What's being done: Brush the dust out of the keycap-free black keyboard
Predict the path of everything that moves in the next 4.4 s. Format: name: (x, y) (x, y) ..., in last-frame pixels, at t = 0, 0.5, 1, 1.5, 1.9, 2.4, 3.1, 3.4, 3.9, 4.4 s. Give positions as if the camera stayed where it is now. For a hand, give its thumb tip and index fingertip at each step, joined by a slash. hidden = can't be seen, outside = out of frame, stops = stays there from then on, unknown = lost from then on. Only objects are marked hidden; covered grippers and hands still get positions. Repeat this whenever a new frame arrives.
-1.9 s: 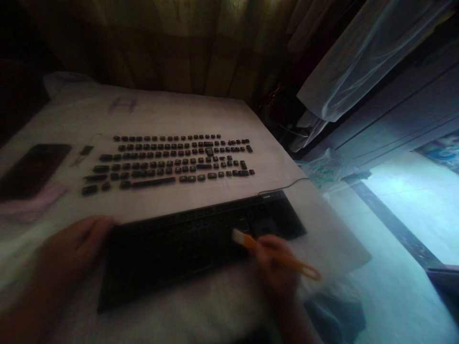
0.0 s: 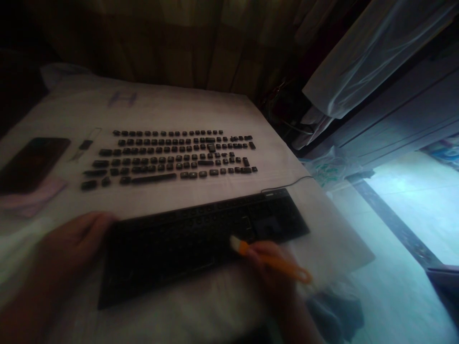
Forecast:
orange-handled brush: (270, 260) (279, 262) (271, 262) (267, 265) (262, 265) (270, 264) (264, 266) (269, 263) (261, 263) (267, 261)
right hand: (252, 248)/(248, 254) (260, 246)/(256, 253) (250, 248)/(247, 256) (246, 252)/(242, 255) (241, 253)/(237, 258) (251, 252)/(244, 253) (241, 256)/(238, 260) (250, 249)/(244, 255) (241, 254)/(237, 255) (249, 252)/(242, 252)

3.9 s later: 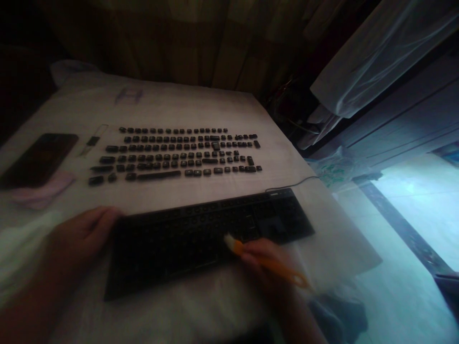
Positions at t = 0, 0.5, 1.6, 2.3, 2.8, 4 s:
orange-handled brush: (266, 262) (272, 260) (266, 260) (260, 233) (252, 239) (250, 241)
right hand: (245, 252)/(241, 253) (253, 250)/(246, 250) (247, 251)/(241, 251) (248, 231)/(242, 234) (241, 238)/(235, 241) (238, 239)/(232, 242)

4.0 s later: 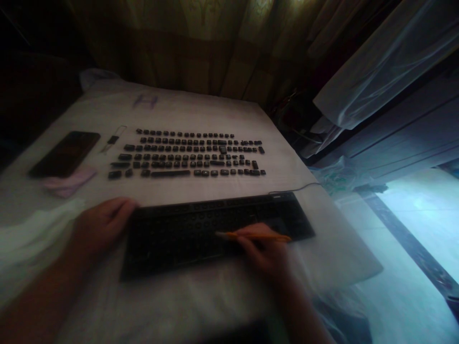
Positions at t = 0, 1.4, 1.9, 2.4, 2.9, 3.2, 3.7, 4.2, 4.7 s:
orange-handled brush: (253, 236) (260, 236) (255, 239) (260, 239) (255, 240) (255, 244) (253, 243) (247, 244) (253, 245)
right hand: (242, 233)/(237, 236) (249, 231)/(243, 234) (242, 233)/(236, 238) (248, 233)/(244, 235) (243, 234)/(235, 237) (241, 237)/(236, 240) (241, 237)/(235, 240) (235, 238)/(227, 241) (240, 239)/(235, 242)

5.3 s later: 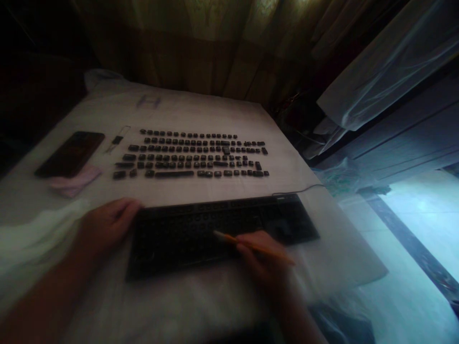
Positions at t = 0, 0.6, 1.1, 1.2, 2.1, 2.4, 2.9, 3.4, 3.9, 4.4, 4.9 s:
orange-handled brush: (254, 247) (253, 248) (254, 247) (256, 246) (253, 236) (249, 222) (241, 224) (247, 211) (239, 229) (239, 227) (236, 231)
left hand: (136, 205)/(138, 209) (136, 205)/(137, 209) (136, 206)/(138, 209) (136, 206)/(137, 210) (139, 204)/(141, 207) (139, 196)/(140, 202) stops
right hand: (242, 240)/(235, 243) (240, 241)/(233, 245) (242, 239)/(235, 242) (244, 239)/(238, 242) (242, 233)/(236, 235) (241, 218)/(235, 219) (232, 220)/(227, 228) (233, 210)/(227, 214) (225, 222)/(218, 234) (225, 221)/(218, 226) (223, 225)/(218, 235)

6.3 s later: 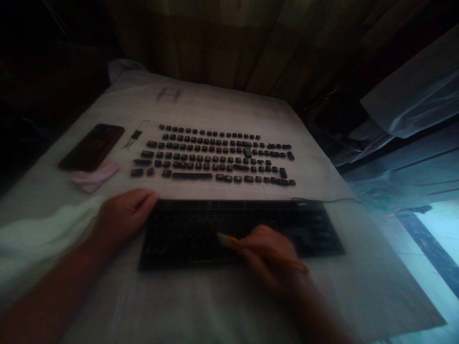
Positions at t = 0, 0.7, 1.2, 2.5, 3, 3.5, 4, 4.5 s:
orange-handled brush: (263, 253) (260, 252) (267, 253) (252, 259) (258, 257) (252, 257) (258, 258) (251, 257)
right hand: (246, 245)/(237, 251) (244, 246)/(236, 252) (249, 245)/(241, 249) (236, 252)/(225, 256) (241, 250)/(231, 254) (236, 250)/(226, 256) (241, 251)/(232, 256) (233, 252)/(223, 259)

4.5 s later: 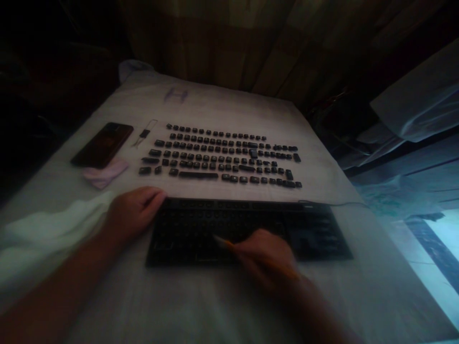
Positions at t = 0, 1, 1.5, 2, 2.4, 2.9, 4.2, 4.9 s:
orange-handled brush: (257, 257) (257, 256) (261, 259) (248, 259) (243, 259) (253, 260) (244, 258) (248, 260)

